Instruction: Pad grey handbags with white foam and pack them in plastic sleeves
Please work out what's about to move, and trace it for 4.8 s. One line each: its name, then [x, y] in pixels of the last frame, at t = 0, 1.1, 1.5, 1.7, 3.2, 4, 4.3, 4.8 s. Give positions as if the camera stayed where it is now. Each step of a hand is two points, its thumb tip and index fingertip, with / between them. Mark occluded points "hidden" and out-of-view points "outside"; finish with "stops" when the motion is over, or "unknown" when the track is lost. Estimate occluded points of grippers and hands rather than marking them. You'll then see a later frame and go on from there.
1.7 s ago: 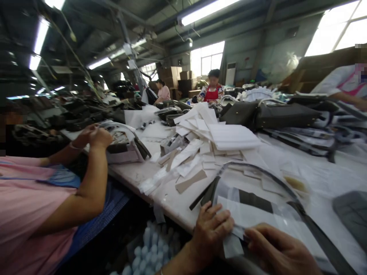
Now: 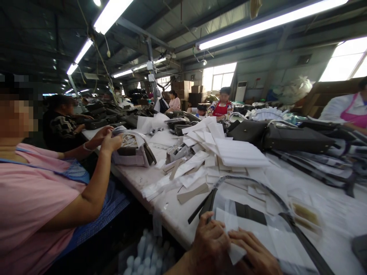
thin white foam strip: [235, 251] [228, 240] [228, 238] [231, 233] [225, 219] [224, 218] [222, 217] [225, 213]
left hand: [226, 242]/[228, 246] [227, 240]/[229, 240] [232, 255]/[227, 241] [231, 244]/[225, 238] [219, 221]/[225, 226] [240, 252]/[237, 235] [239, 250]/[238, 235] [233, 243]/[236, 230]
right hand: [237, 252]/[227, 240] [240, 249]/[232, 246] [235, 239]/[231, 242] [237, 239]/[233, 243] [234, 226]/[233, 230] [233, 217]/[233, 220] [252, 218]/[252, 218] outside

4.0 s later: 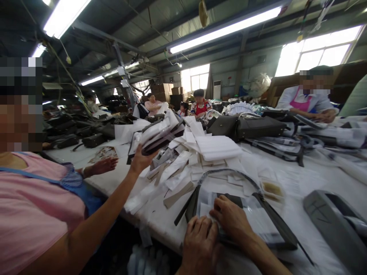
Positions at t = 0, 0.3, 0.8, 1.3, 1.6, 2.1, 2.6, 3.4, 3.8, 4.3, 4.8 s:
piece of clear tape: hidden hidden hidden hidden outside outside [211, 216] [212, 198] [213, 204] [212, 214] [212, 214]
left hand: [222, 240]/[218, 224] [221, 238]/[219, 224] [216, 233]/[217, 220] [218, 234]/[217, 221] [218, 234]/[217, 220] [216, 237]/[219, 222] [214, 235]/[220, 222] [212, 235]/[219, 221] [216, 239]/[219, 221] [200, 206]/[200, 196] [190, 198]/[193, 196]
right hand: [215, 208]/[215, 211] [228, 205]/[229, 205] outside outside outside outside [215, 222]/[217, 221] [212, 199]/[209, 186] [213, 199]/[211, 182] [222, 214]/[223, 199] [216, 213]/[215, 199]

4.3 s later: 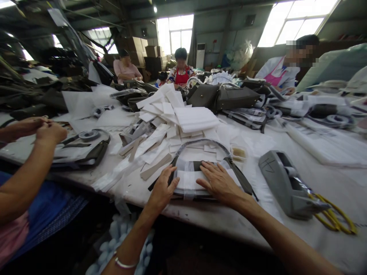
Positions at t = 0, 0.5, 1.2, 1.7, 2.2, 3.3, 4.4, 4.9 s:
left hand: [177, 176]/[177, 167] [167, 170]/[170, 168] [157, 131]/[155, 129] [175, 116]/[173, 116] [164, 120]/[161, 118] [146, 141]/[147, 143] [159, 129]/[156, 127] [146, 123]/[145, 126]

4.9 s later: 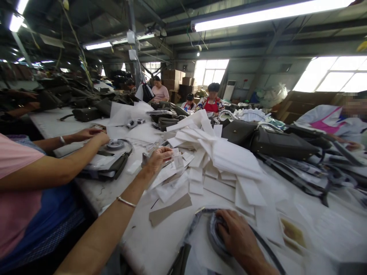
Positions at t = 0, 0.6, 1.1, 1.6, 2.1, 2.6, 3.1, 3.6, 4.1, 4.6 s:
grey handbag with white foam padding: [204, 266] [204, 266] [204, 266] [204, 266] [204, 266] [204, 266] [204, 266] outside outside outside
coiled grey shoulder strap: [221, 235] [235, 250] stops
brown hang tag with string: [177, 159] [196, 204] [204, 232] outside outside outside outside outside [212, 264] [207, 242]
left hand: [175, 152]/[172, 153] [200, 196]/[197, 191] [196, 222]/[191, 207] outside outside outside [216, 263]/[217, 233] [190, 225]/[194, 228] [196, 233]/[201, 229] [188, 223]/[187, 228]
right hand: [222, 225]/[216, 218] [203, 209]/[195, 197] [255, 234]/[244, 229] outside outside outside/[245, 265] [273, 264]/[249, 254] [216, 262]/[215, 272] [199, 242]/[194, 239] [207, 251]/[197, 225]

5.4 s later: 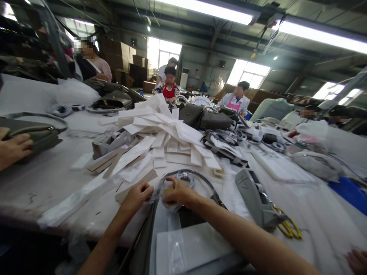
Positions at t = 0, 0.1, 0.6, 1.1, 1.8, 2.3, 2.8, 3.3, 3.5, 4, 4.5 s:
brown hang tag with string: [167, 196] [169, 189] [161, 186] [152, 191] [149, 193] [149, 191] [148, 190] [158, 196] [154, 194] [147, 192] [135, 194]
left hand: [155, 187]/[149, 194] [155, 187]/[148, 193] [153, 186]/[147, 192] [151, 184]/[148, 191] [151, 182]/[146, 187] [156, 190]/[153, 193] [150, 183]/[145, 179] [148, 202]/[157, 192] [149, 192]/[145, 185] [141, 187]/[140, 194] [131, 190]/[129, 197]
right hand: [164, 202]/[164, 178] [169, 202]/[164, 183] [163, 189]/[161, 185] [151, 186]/[152, 185] [148, 190]/[153, 192] [152, 191]/[151, 189] [149, 194]/[149, 190] [154, 187]/[155, 188] [153, 186]/[155, 187] [157, 187]/[153, 183] [156, 194]/[151, 194]

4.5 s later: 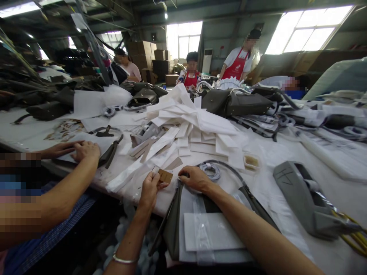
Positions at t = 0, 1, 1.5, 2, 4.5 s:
coiled grey shoulder strap: [210, 171] [202, 174] [204, 176] [205, 175] [204, 170]
left hand: [161, 172]/[160, 178] [195, 162]/[197, 167] [200, 166]/[201, 166] stops
right hand: [182, 178]/[178, 177] [203, 167]/[199, 159] [204, 165]/[204, 164] [248, 165]/[246, 157] [162, 171]/[164, 176]

